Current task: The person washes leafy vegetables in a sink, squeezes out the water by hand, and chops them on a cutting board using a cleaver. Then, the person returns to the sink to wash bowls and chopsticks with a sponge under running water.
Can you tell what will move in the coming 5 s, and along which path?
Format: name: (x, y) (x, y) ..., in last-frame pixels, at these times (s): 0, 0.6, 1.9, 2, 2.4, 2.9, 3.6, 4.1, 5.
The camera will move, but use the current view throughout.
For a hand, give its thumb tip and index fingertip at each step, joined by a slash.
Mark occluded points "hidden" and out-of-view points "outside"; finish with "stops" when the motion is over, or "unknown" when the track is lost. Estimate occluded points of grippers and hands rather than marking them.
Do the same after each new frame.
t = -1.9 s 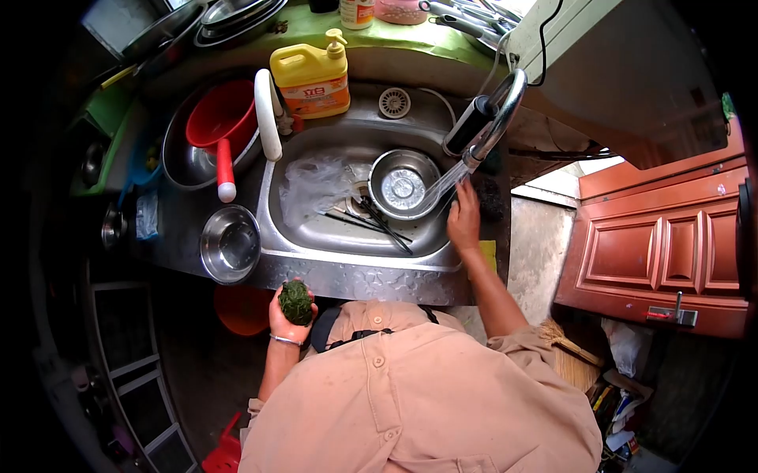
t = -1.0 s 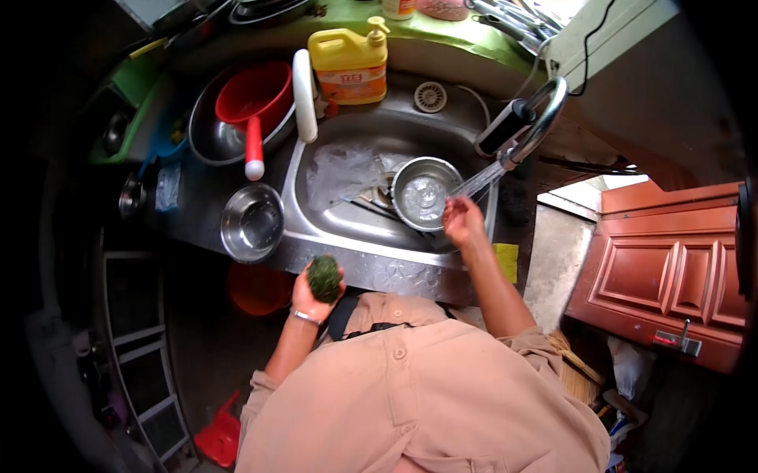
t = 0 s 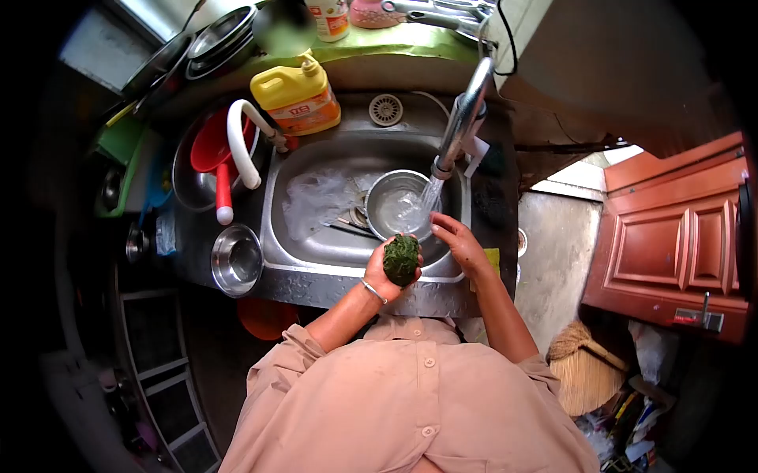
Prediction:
clump of dark leafy greens: (400, 259) (389, 301) (519, 437) (526, 445) outside outside outside outside outside
left hand: (397, 236)/(411, 238) (403, 280)/(410, 292) (527, 433)/(525, 439) (536, 441)/(533, 446) outside outside outside outside outside
right hand: (437, 222)/(430, 215) (502, 392)/(501, 379) outside/(402, 472) outside outside outside outside outside outside

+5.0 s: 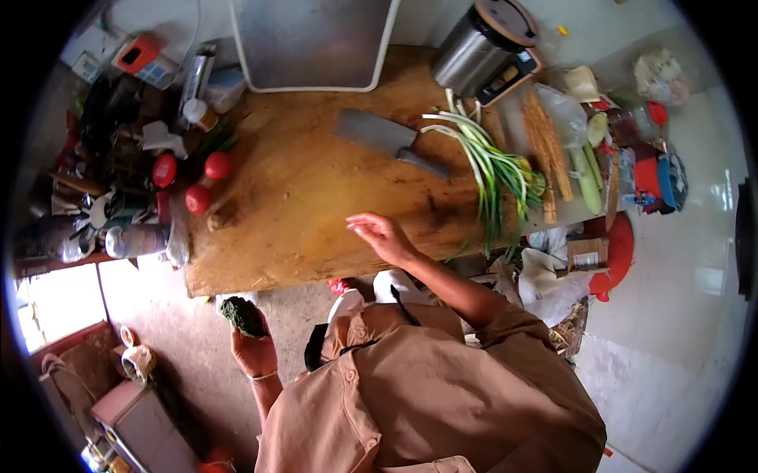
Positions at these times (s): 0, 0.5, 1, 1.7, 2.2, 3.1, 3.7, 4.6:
clump of dark leafy greens: (243, 316) (250, 322) (265, 329) (243, 363) (241, 396) (242, 378) (289, 304) (346, 210)
straw hand brush: (548, 142) (544, 141) (556, 147) (357, 274) (301, 288) (293, 348) (541, 158) (532, 151)
steel cleaver: (384, 136) (384, 136) (384, 136) (384, 136) (384, 136) (384, 136) (384, 136) (370, 144)
left hand: (234, 328)/(236, 305) (243, 334)/(242, 317) (257, 340)/(254, 325) (239, 374)/(235, 357) (238, 408)/(230, 393) (236, 391)/(230, 373) (286, 315)/(286, 297) (351, 232)/(350, 207)
right hand: (357, 227)/(350, 223) (551, 165)/(569, 157) (575, 176)/(585, 167) (396, 295)/(388, 261) (329, 307)/(308, 277) (324, 347)/(285, 341) (540, 190)/(557, 170) (411, 171)/(415, 169)

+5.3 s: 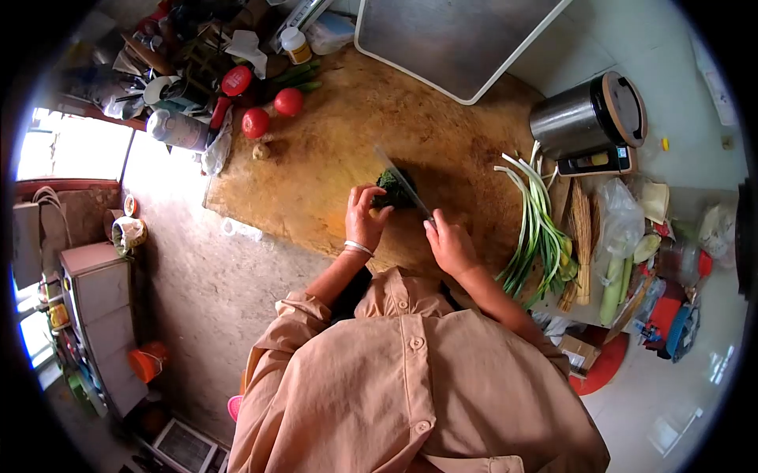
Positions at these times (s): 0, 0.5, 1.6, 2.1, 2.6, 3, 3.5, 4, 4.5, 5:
clump of dark leafy greens: (394, 189) (390, 191) (395, 187) (388, 188) (386, 191) (391, 190) (373, 177) (373, 177) (384, 188) (393, 188)
steel cleaver: (403, 182) (388, 182) (444, 186) (403, 173) (385, 195) (442, 175) (434, 181) (431, 191) (439, 198) (468, 161)
left hand: (389, 208)/(382, 193) (379, 209)/(375, 203) (395, 211)/(395, 176) (386, 210)/(367, 179) (378, 221)/(357, 189) (380, 212)/(369, 178) (431, 236)/(432, 179) (409, 231)/(414, 180) (372, 182)/(359, 156) (381, 190)/(369, 178)
right hand: (425, 220)/(432, 217) (417, 218)/(426, 214) (455, 237)/(457, 240) (426, 221)/(436, 216) (409, 228)/(420, 221) (459, 219)/(456, 233) (454, 227)/(450, 241) (484, 222)/(459, 201) (490, 230)/(472, 210) (433, 203)/(442, 174)

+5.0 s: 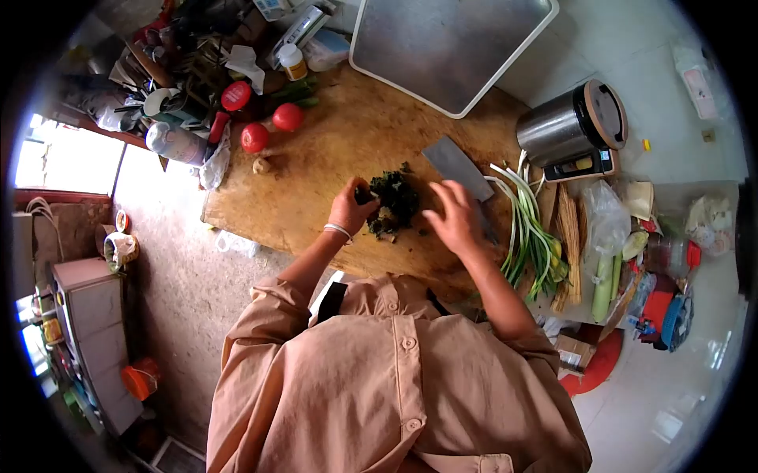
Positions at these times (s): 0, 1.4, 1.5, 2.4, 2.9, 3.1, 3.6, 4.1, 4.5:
left hand: (379, 202)/(367, 191) (354, 204)/(352, 191) (354, 192)/(356, 181) (367, 177)/(366, 157) (372, 191)/(367, 177) (375, 191)/(371, 177) (373, 198)/(374, 188) (383, 186)/(386, 169) (374, 179)/(383, 162)
right hand: (428, 213)/(436, 185) (396, 169)/(402, 166) (401, 166)/(403, 164) (394, 207)/(390, 192) (410, 192)/(414, 180) (420, 196)/(409, 179) (428, 198)/(413, 178) (408, 200)/(415, 183) (422, 192)/(415, 172)

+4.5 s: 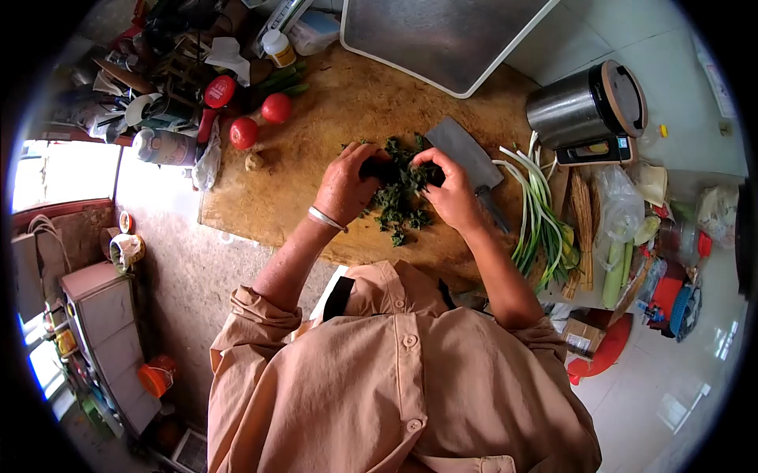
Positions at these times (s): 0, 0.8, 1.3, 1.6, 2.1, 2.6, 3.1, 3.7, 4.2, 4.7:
left hand: (371, 175)/(381, 156) (401, 174)/(396, 151) (394, 184)/(391, 162) (376, 200)/(377, 179) (374, 200)/(367, 190) (370, 202)/(374, 184) (369, 176)/(370, 165) (387, 199)/(382, 171) (373, 193)/(388, 177) (373, 216)/(372, 179)
right hand: (426, 185)/(417, 165) (408, 169)/(412, 162) (422, 182)/(419, 174) (424, 200)/(420, 185) (422, 209)/(425, 202) (416, 206)/(415, 196) (388, 167)/(388, 158) (406, 200)/(405, 176) (427, 195)/(411, 175) (411, 230)/(413, 202)

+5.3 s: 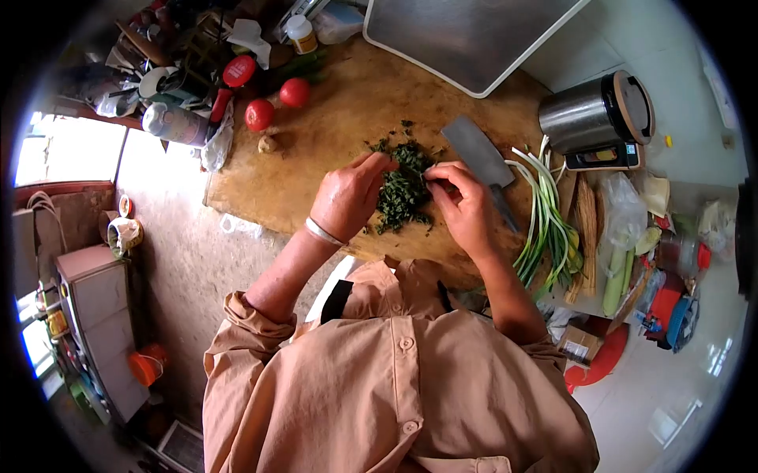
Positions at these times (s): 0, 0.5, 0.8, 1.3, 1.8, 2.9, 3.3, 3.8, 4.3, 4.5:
left hand: (378, 178)/(392, 165) (399, 195)/(402, 168) (380, 208)/(388, 182) (356, 232)/(343, 193) (235, 288)/(236, 266) (204, 406)/(204, 404) (158, 405)/(157, 400) (154, 402)/(158, 403) (121, 387)/(125, 388) (111, 379)/(114, 379)
right hand: (431, 191)/(433, 180) (418, 206)/(411, 194) (423, 206)/(417, 201) (368, 243)/(363, 228) (386, 200)/(360, 174) (209, 253)/(213, 251) (179, 247)/(181, 245) (145, 268)/(147, 265) (120, 295)/(122, 291) (112, 286)/(115, 288)

